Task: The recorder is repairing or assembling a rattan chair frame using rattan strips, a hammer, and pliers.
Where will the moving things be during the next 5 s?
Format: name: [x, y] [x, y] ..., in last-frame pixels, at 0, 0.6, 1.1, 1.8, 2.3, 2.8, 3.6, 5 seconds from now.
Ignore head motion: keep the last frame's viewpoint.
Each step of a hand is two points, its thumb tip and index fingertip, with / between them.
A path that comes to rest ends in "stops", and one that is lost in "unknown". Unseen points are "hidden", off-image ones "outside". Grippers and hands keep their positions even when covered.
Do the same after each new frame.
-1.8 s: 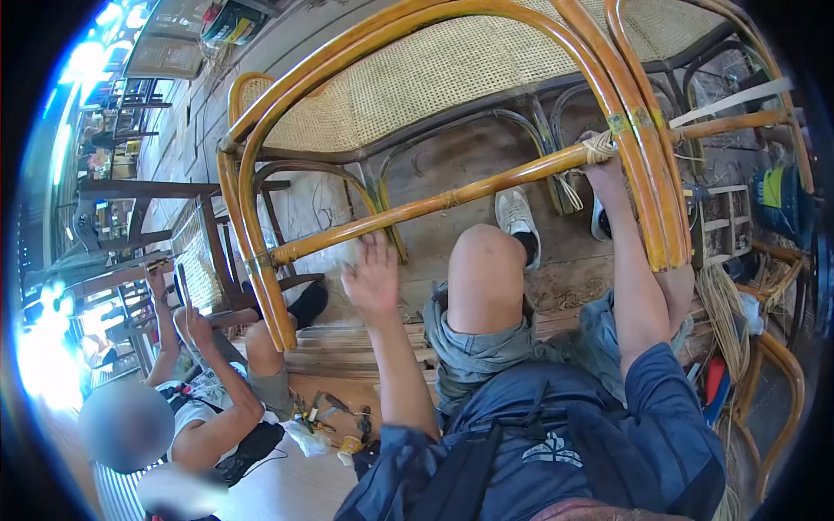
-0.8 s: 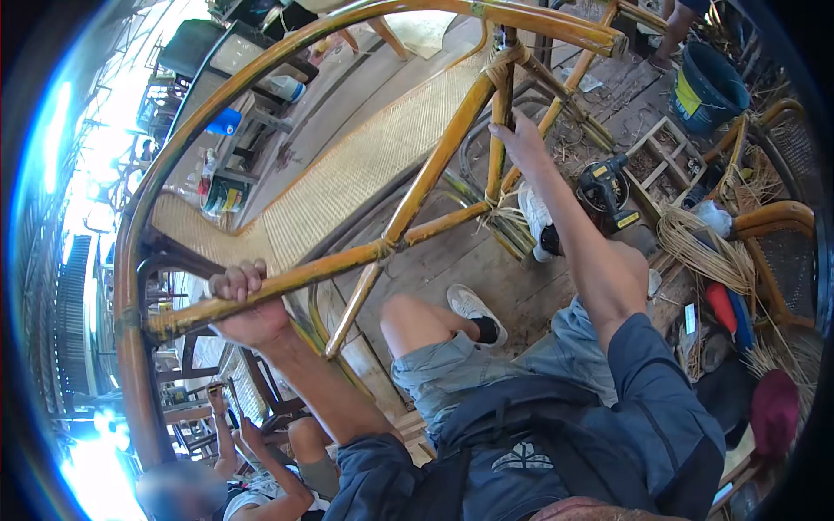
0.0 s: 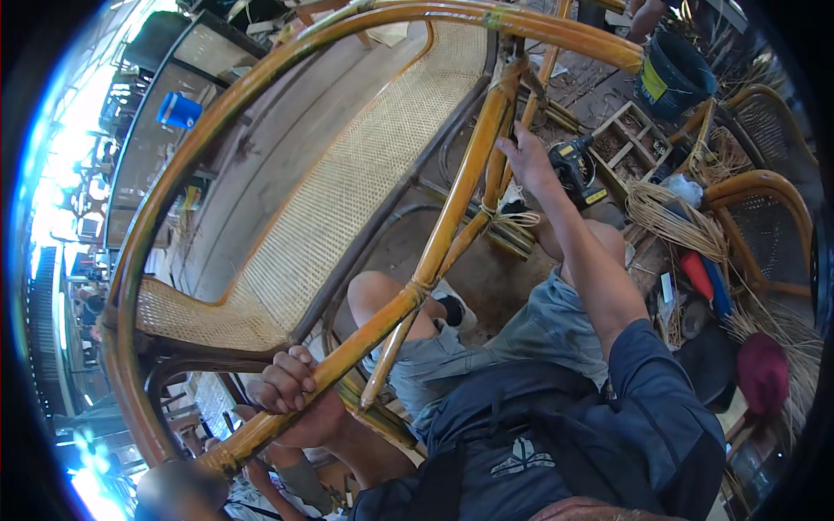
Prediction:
orange rattan chair frame: [417, 289] [425, 285] [414, 282] [421, 282] [437, 281] stops
pale rattan binding strip: hidden outside outside [497, 23] [520, 36] [518, 20] [526, 17] hidden
left hand: [236, 407]/[283, 410] [391, 141]/[430, 151] [453, 10]/[498, 58] [508, 40]/[504, 64] [504, 32]/[503, 51] [516, 44]/[512, 67] [519, 48]/[516, 80] [520, 60]/[506, 65]
right hand: [493, 137]/[504, 125] outside [520, 16]/outside [545, 29]/outside [648, 309]/[652, 304] [644, 338]/[647, 331] outside [527, 20]/[556, 4]

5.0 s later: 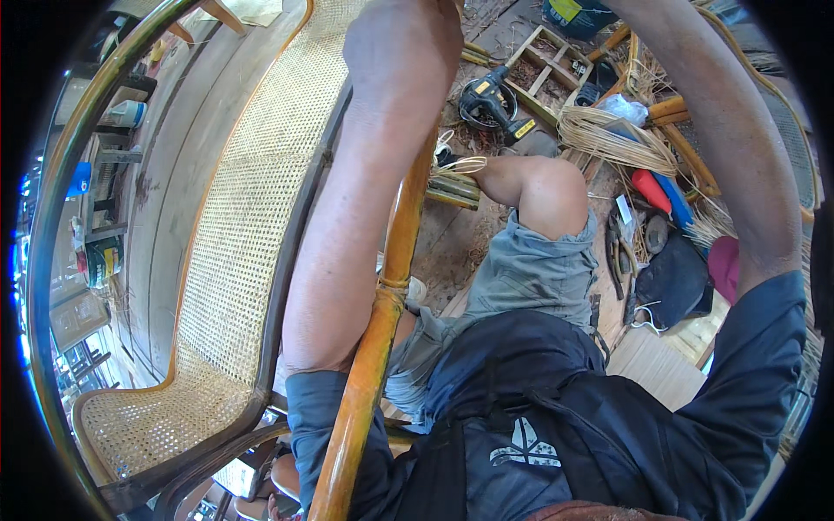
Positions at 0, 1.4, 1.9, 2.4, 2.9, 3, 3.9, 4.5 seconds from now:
orange rattan chair frame: [391, 293] [394, 286] [392, 290] [400, 290] [417, 283] [419, 280] [414, 294] [408, 288]
dark-handled hammer: hidden hidden hidden [686, 161] [583, 328] [581, 332] [581, 332] hidden
left hand: outside [445, 10]/outside [436, 15]/outside [435, 22]/outside [426, 4]/outside [436, 7]/outside [451, 14]/outside [442, 21]/outside
right hand: outside outside outside [647, 191]/[645, 182] [587, 296]/[591, 290] [591, 273]/[595, 268] [588, 254]/[594, 254] [605, 216]/[607, 206]

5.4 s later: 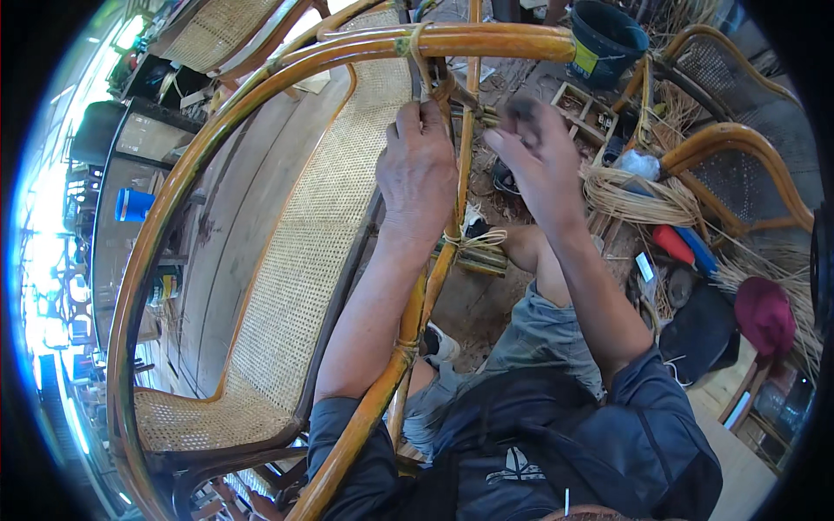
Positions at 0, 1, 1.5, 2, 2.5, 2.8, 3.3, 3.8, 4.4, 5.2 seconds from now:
small metal nail: [567, 501] [567, 501] [530, 326] [474, 176] [441, 107] [437, 106] hidden hidden [423, 98] [421, 96]
left hand: [438, 138]/[429, 107] [458, 183]/[464, 151] [488, 519]/[504, 494] [426, 106]/[426, 99] [437, 116]/[431, 101] [434, 114]/[429, 102] [430, 117]/[424, 106] [424, 112]/[418, 105] [423, 114]/[418, 107] [417, 101]/[415, 98]
right hand: [494, 143]/[507, 108] [431, 93]/[448, 57] [433, 93]/[449, 62] [433, 92]/[449, 60] [435, 93]/[447, 60] [433, 94]/[448, 61] [433, 82]/[447, 58] [458, 111]/[462, 98] [429, 83]/[441, 54] [428, 80]/[439, 54]

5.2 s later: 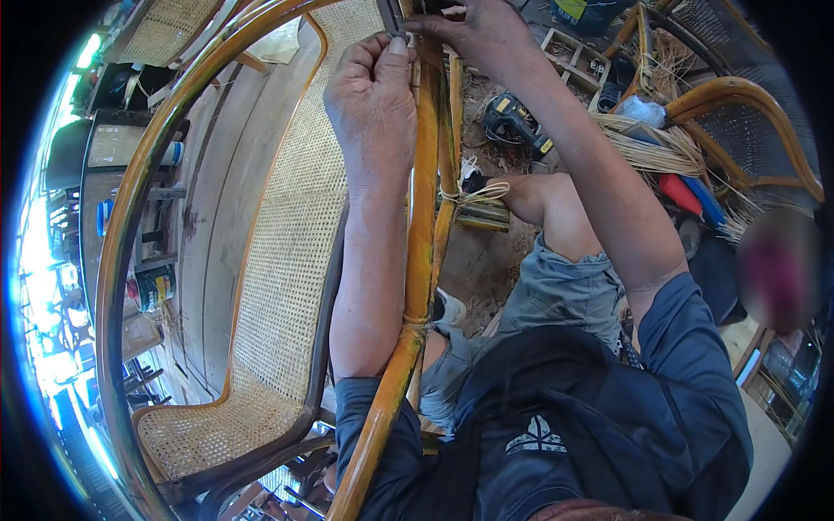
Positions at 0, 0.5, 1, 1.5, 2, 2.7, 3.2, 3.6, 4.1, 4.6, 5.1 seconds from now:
left hand: [404, 43]/[401, 41] [404, 36]/[398, 35] [406, 37]/[403, 38] [413, 38]/[404, 36] [413, 37]/[406, 33] [412, 39]/[405, 32] [408, 34]/[406, 34] [406, 34]/[407, 36] [411, 33]/[409, 33] [403, 35]/[402, 39] [388, 35]/[391, 42]
right hand: [414, 21]/outside [420, 19]/outside [420, 15]/outside [425, 17]/[425, 3] [456, 61]/[455, 37] [438, 9]/outside [418, 15]/outside [418, 17]/outside [425, 19]/outside [422, 85]/[437, 64] [407, 112]/[426, 98]

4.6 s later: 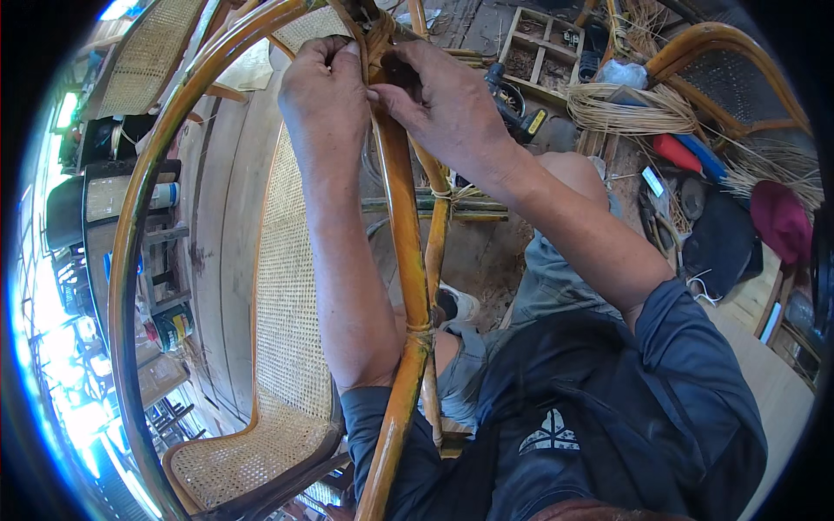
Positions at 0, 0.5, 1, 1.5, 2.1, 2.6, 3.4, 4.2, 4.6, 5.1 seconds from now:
left hand: [350, 47]/[353, 51] [333, 52]/[340, 57] [349, 39]/[342, 45] [344, 43]/[342, 44] [335, 54]/[327, 51] [355, 53]/[349, 51] [355, 51]/[349, 47] [357, 49]/[353, 44] [366, 47]/[357, 38] [366, 47]/[362, 46]
right hand: [379, 94]/[391, 68] [368, 124]/[386, 106] [393, 119]/[392, 81] [401, 110]/[393, 78] [394, 108]/[398, 91] [389, 112]/[393, 93] [392, 108]/[399, 92] [392, 111]/[395, 90] [380, 106]/[391, 86] [384, 112]/[395, 90]

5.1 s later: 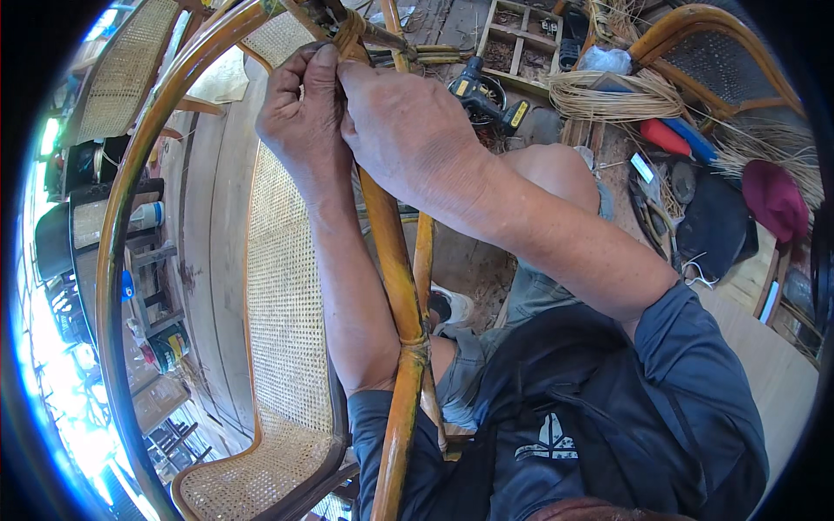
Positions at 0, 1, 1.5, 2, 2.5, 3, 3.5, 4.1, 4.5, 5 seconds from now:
orange rattan chair frame: [413, 343] [404, 348] [406, 347] [396, 348] [405, 348] [409, 347] stops
left hand: [333, 52]/[329, 52] [315, 31]/[322, 33] [309, 32]/[328, 41] [289, 42]/[307, 36] [351, 81]/[346, 79] [343, 66]/[333, 67] [352, 71]/[342, 67] [352, 80]/[344, 75] [334, 74]/[334, 70] [321, 58]/[316, 50]
right hand: [357, 120]/[367, 96] [363, 73]/[330, 49] [354, 58]/[330, 35] [364, 37]/[338, 27] [388, 57]/[341, 43] [393, 60]/[346, 44] [357, 34]/[360, 1] [354, 56]/[363, 44] [348, 52]/[365, 42] [356, 54]/[372, 36]

